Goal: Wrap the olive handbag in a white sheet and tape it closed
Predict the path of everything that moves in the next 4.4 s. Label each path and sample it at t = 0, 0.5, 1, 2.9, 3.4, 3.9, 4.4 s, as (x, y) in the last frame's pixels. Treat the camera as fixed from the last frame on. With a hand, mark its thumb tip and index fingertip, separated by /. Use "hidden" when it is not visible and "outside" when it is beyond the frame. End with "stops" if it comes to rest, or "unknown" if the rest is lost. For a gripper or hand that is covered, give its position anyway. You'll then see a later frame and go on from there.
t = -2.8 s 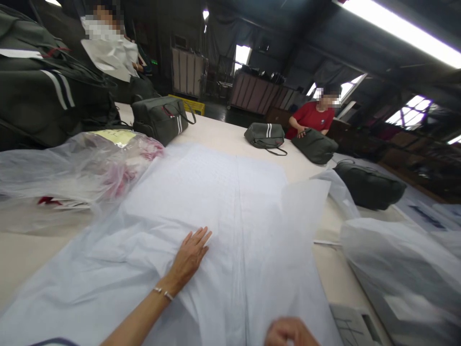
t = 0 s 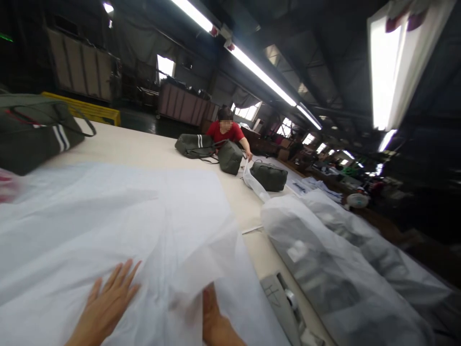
white wrapping sheet: (126, 264) (108, 283) (124, 275) (129, 270) (125, 269) (130, 265) (129, 261)
left hand: (125, 289)/(140, 274) (102, 309)/(109, 280) (132, 284)/(143, 265) (135, 294)/(142, 263) (138, 293)/(140, 261) (142, 290)/(140, 260) (143, 293)/(141, 259)
right hand: (183, 309)/(185, 286) (179, 261)/(186, 245) (177, 261)/(182, 244) (176, 247)/(174, 239) (158, 247)/(164, 232) (175, 222)/(179, 213) (171, 219)/(173, 210)

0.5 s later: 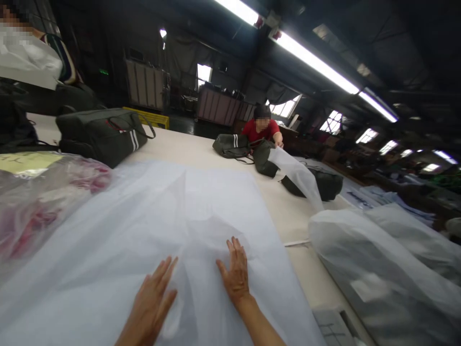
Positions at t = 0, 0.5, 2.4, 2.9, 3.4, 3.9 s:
white wrapping sheet: (166, 264) (176, 260) (179, 256) (176, 254) (180, 252) (179, 248)
left hand: (162, 287)/(166, 262) (182, 269)/(190, 254) (184, 280)/(189, 252) (186, 279)/(188, 250) (189, 278)/(188, 249) (190, 280)/(189, 249)
right hand: (221, 259)/(227, 244) (219, 258)/(223, 242) (219, 244)/(216, 236) (202, 240)/(206, 226) (216, 218)/(219, 210) (212, 215)/(214, 206)

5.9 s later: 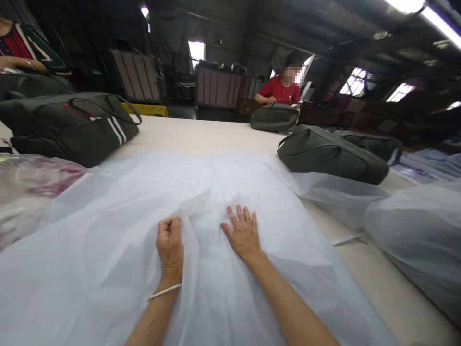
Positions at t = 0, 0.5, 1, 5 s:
white wrapping sheet: (198, 255) (201, 251) (203, 249) (199, 266)
left hand: (179, 218)/(179, 220) (226, 235)/(225, 219) (226, 229)/(223, 214) (228, 232)/(225, 214)
right hand: (223, 224)/(229, 208) (229, 224)/(229, 208) (226, 224)/(229, 204) (339, 279)/(331, 279)

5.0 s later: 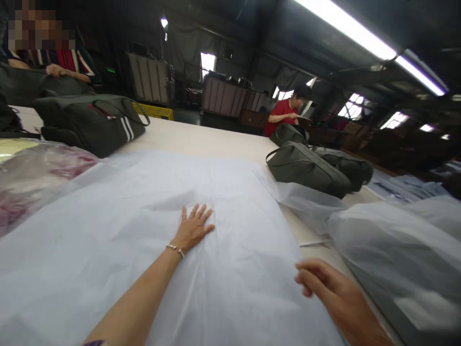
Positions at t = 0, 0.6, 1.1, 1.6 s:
white wrapping sheet: (184, 250) (177, 235) stops
piece of clear tape: hidden (211, 202) (221, 200) (223, 200)
right hand: (281, 256)/(279, 258) (212, 202)/(212, 198) (219, 193)/(225, 197) (223, 199)/(227, 199)

